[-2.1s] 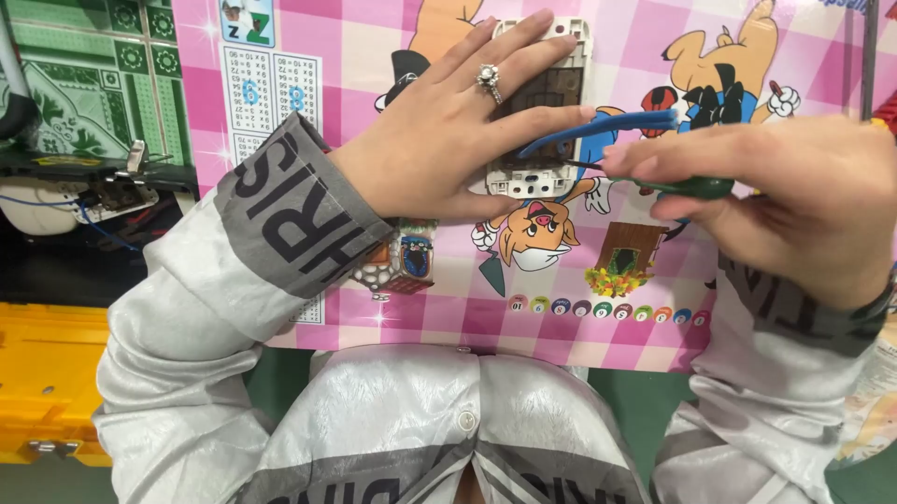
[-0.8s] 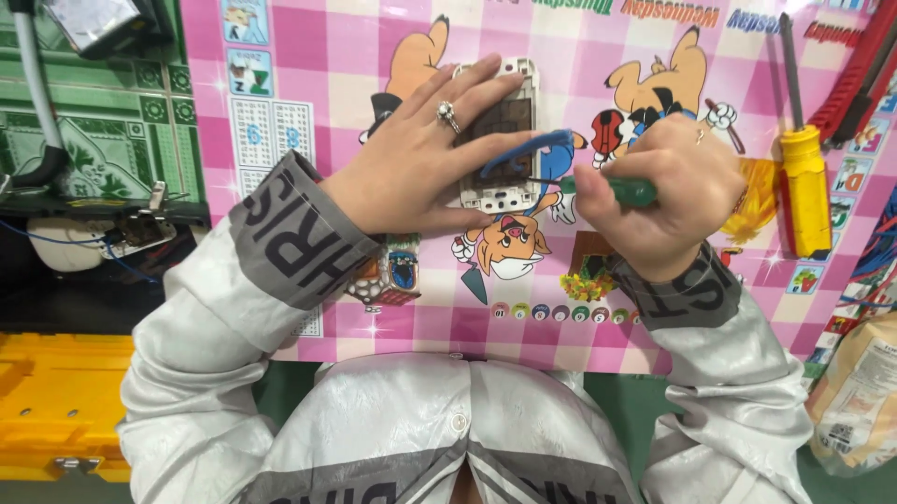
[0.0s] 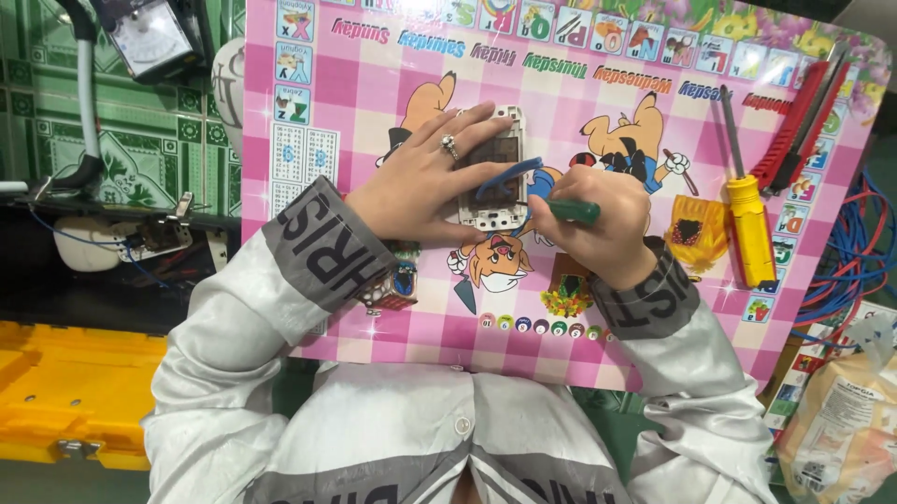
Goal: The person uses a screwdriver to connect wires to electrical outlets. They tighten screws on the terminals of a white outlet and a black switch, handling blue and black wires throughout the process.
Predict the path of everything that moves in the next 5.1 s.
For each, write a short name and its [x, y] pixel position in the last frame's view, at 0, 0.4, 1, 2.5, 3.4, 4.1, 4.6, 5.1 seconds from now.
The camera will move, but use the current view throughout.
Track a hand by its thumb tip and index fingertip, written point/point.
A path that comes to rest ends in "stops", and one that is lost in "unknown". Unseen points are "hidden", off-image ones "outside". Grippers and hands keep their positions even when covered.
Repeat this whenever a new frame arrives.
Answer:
white outlet with blue wires: [492, 167] [496, 162] [489, 149] [502, 129] [502, 125] [500, 138] [499, 145] [499, 148]
green-handled screwdriver: [549, 207] [557, 203] [562, 195] [595, 137] [670, 152] [587, 174] [574, 184] [576, 184]
left hand: [483, 237]/[516, 168] [484, 233]/[527, 165] [485, 226]/[522, 152] [514, 198]/[519, 122] [505, 199]/[523, 117] [493, 212]/[529, 135] [490, 218]/[527, 146] [487, 219]/[527, 150]
right hand: [532, 200]/[561, 211] [532, 228]/[539, 205] [566, 220]/[546, 196] [603, 126]/[618, 120] [696, 141]/[693, 139] [604, 167]/[599, 170] [589, 174]/[582, 177] [590, 178]/[582, 178]

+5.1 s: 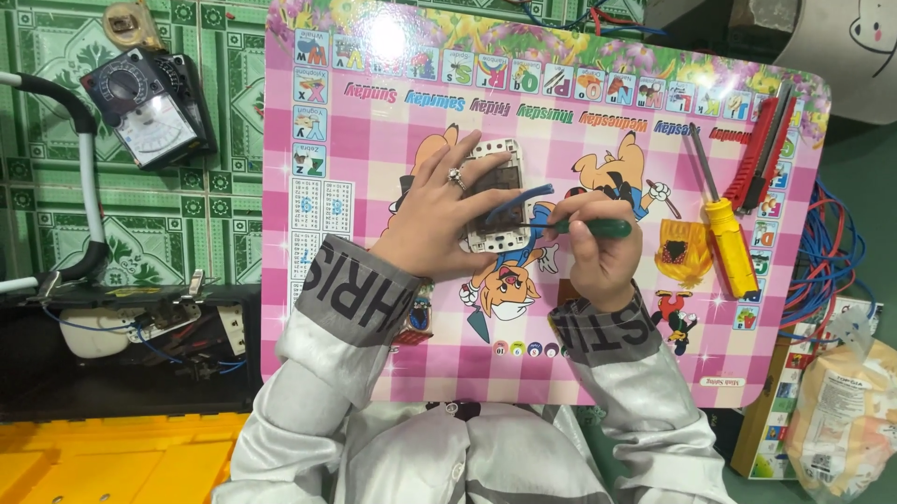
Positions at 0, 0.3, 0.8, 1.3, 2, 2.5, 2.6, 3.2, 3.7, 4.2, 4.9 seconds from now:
green-handled screwdriver: [569, 227] [560, 234] [538, 240] [625, 225] [565, 229] [564, 230] [562, 231] [560, 230] [560, 235] [551, 229] [555, 228]
right hand: [581, 221]/[574, 220] [557, 232]/[557, 231] [522, 246]/[534, 228] [646, 220]/[648, 212] [570, 221]/[571, 217] [564, 224]/[572, 221] [553, 223]/[567, 221] [544, 218]/[560, 202] [546, 229]/[560, 226] [571, 239]/[577, 220] [570, 238]/[574, 217]

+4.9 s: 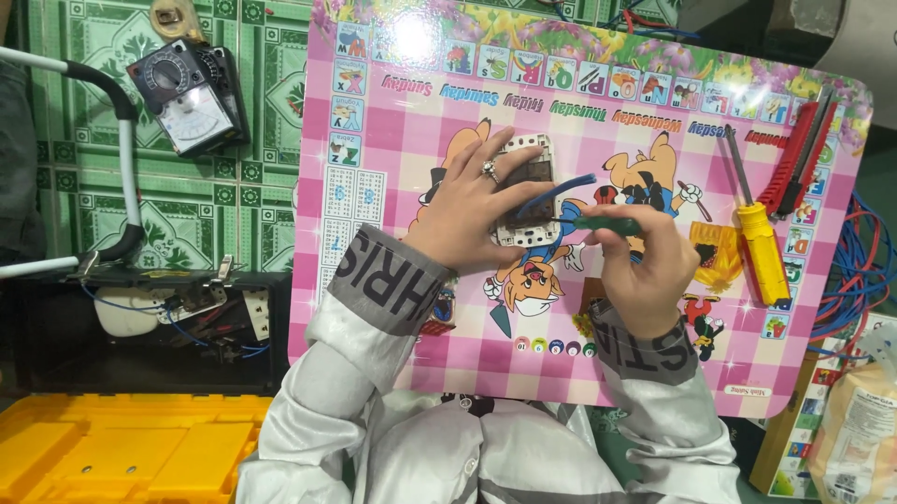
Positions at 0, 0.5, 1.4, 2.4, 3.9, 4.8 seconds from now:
right hand: [604, 233]/[609, 213] [596, 225]/[619, 229] [596, 252]/[588, 223] [598, 224]/[615, 209] [615, 238]/[605, 201] [580, 240]/[588, 220]

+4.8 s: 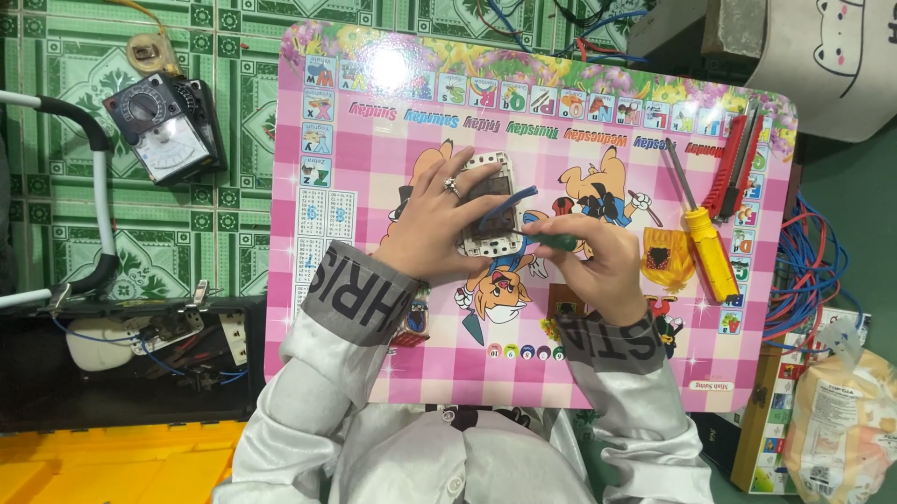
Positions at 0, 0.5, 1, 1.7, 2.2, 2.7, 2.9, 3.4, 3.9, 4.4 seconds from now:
green-handled screwdriver: [540, 237] [542, 231] [542, 236] [544, 232] [539, 232] [548, 232] [544, 234] [547, 234] [577, 231] [550, 232]
right hand: [537, 245]/[542, 226] [555, 240]/[551, 211] [535, 251]/[543, 221] [549, 242]/[545, 216] [536, 241]/[550, 225] [549, 241]/[563, 219] [543, 243]/[557, 224] [549, 242]/[567, 226] [609, 235]/[607, 217] [563, 235]/[568, 220]

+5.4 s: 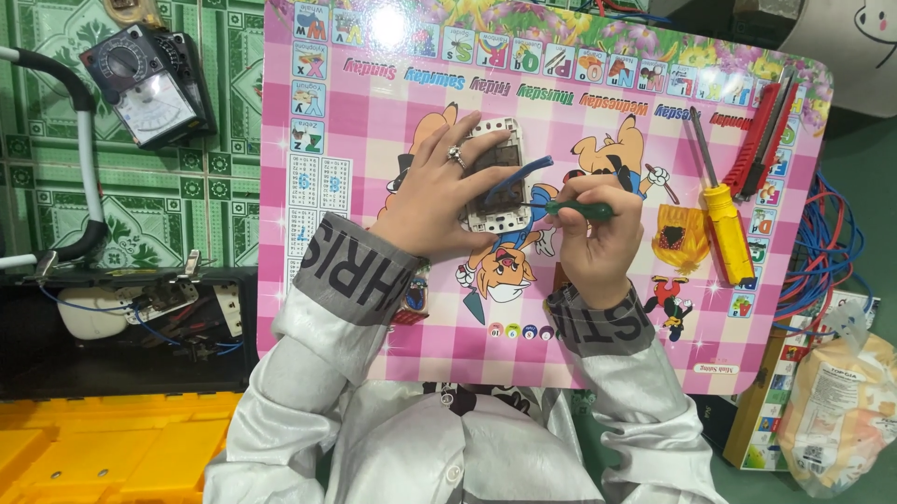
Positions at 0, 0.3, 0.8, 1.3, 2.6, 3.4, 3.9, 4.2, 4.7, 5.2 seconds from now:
white outlet with blue wires: [495, 175] [496, 175] [494, 174] [497, 175] [498, 175] [509, 178] [497, 164] [515, 175] [516, 176] [505, 175]
green-handled screwdriver: [558, 207] [568, 211] [537, 216] [590, 190] [565, 208] [593, 234] [585, 214] [570, 211] stops
left hand: [487, 240]/[519, 174] [489, 240]/[521, 174] [488, 240]/[520, 174] [488, 239]/[521, 173] [497, 233]/[522, 173] [513, 239]/[531, 162] [517, 206]/[526, 156] [494, 220]/[525, 156] [517, 215]/[528, 167] [506, 226]/[517, 141]
right hand: [571, 211]/[582, 198] [587, 211]/[598, 198] [520, 208]/[539, 207] [629, 162]/[629, 172] [586, 185]/[594, 202] [622, 223]/[625, 234] [577, 157]/[566, 154] [542, 194]/[533, 185] [541, 182]/[542, 190] [556, 170]/[535, 176]

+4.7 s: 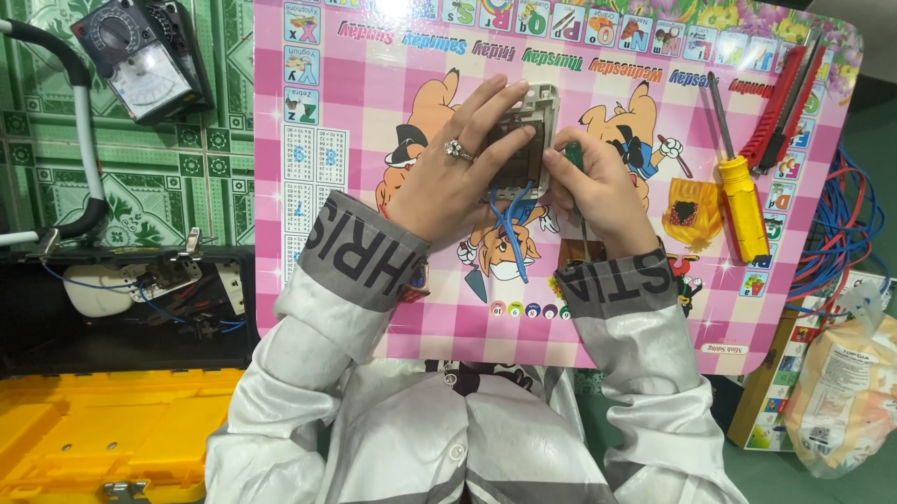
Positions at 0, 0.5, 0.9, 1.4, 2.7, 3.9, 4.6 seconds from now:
white outlet with blue wires: [520, 146] [508, 144] [504, 151] [506, 155] [504, 154] [507, 154] [500, 187]
green-handled screwdriver: [576, 179] [580, 183] [592, 177] [587, 182] [569, 179] [561, 196] [614, 122]
left hand: [520, 187]/[532, 134] [508, 199]/[520, 106] [504, 213]/[524, 111] [508, 222]/[530, 123] [510, 219]/[529, 124] [507, 218]/[529, 122] [478, 208]/[489, 153]
right hand: [546, 152]/[547, 161] [562, 139]/[540, 146] [621, 143]/[626, 156] [600, 152]/[615, 170] [591, 186]/[576, 164] [547, 175]/[574, 187] [594, 111]/[607, 123]

